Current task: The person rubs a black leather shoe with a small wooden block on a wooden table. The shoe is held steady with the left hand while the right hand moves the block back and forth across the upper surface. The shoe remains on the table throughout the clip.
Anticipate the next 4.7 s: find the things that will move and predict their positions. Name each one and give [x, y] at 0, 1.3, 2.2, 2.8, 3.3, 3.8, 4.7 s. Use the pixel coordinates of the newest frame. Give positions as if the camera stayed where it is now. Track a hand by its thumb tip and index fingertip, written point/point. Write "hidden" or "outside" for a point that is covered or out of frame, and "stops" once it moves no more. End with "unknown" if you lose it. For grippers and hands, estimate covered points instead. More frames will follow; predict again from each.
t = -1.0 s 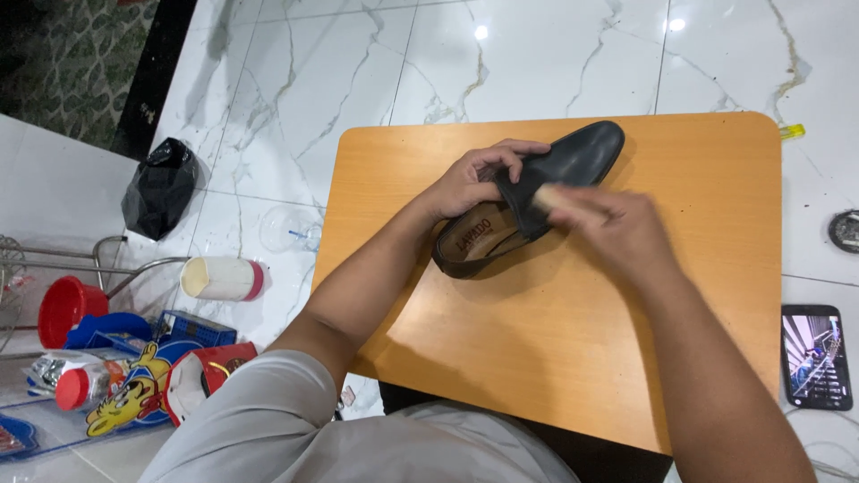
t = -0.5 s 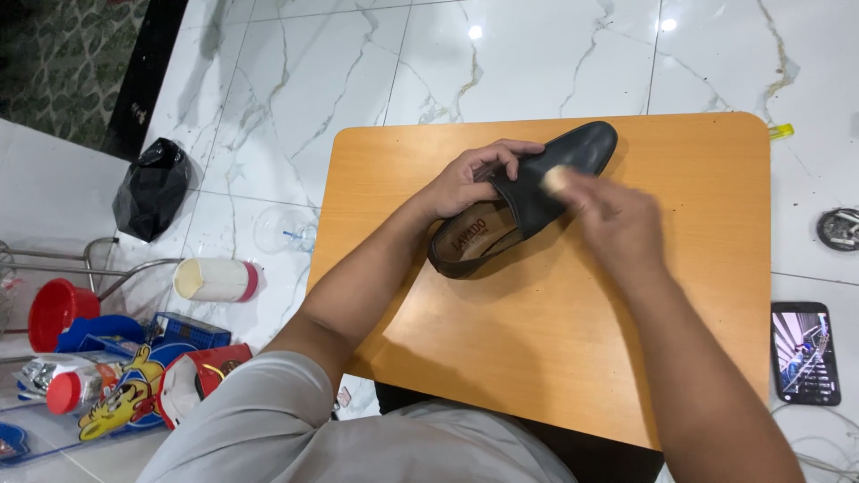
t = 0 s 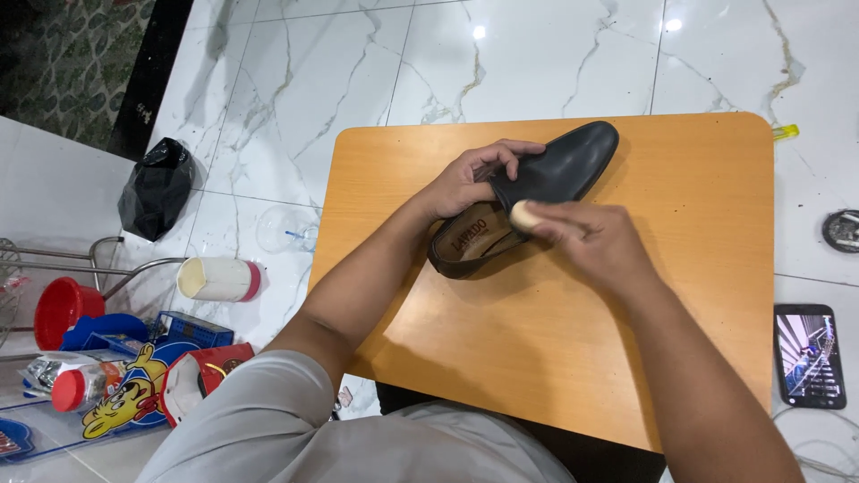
small wooden block brush: [540, 219] [554, 189] [540, 198] [528, 208] [538, 193] [555, 175] [526, 192]
right hand: [532, 226]/[527, 210] [540, 202]/[541, 191] [536, 216]/[536, 199] [523, 228]/[517, 206] [535, 210]/[537, 203] [545, 188]/[544, 175] [520, 205]/[530, 179]

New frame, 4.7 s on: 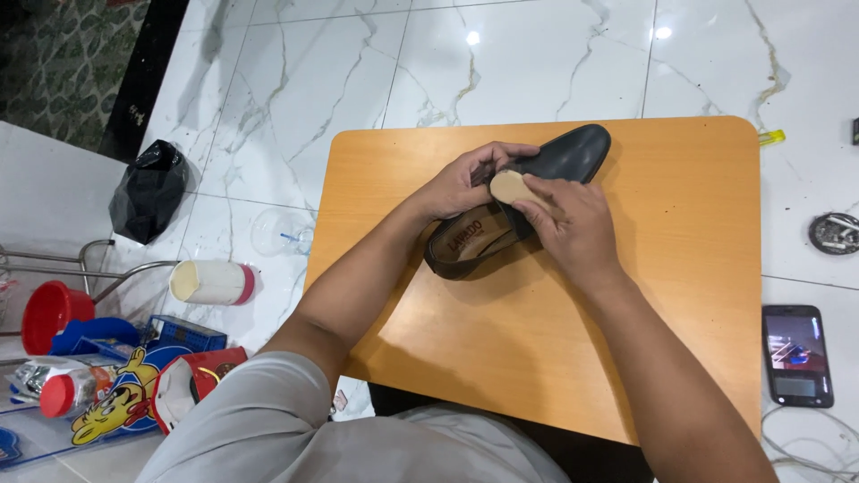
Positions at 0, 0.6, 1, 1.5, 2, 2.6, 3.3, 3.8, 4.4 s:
small wooden block brush: [521, 193] [521, 175] [503, 194] [500, 198] [528, 187] [587, 150] [597, 156] stops
right hand: [515, 206]/[525, 180] [521, 193]/[520, 166] [512, 205]/[506, 183] [509, 211]/[500, 186] [537, 206]/[534, 177] [600, 162]/[599, 130] [612, 170]/[600, 137] stops

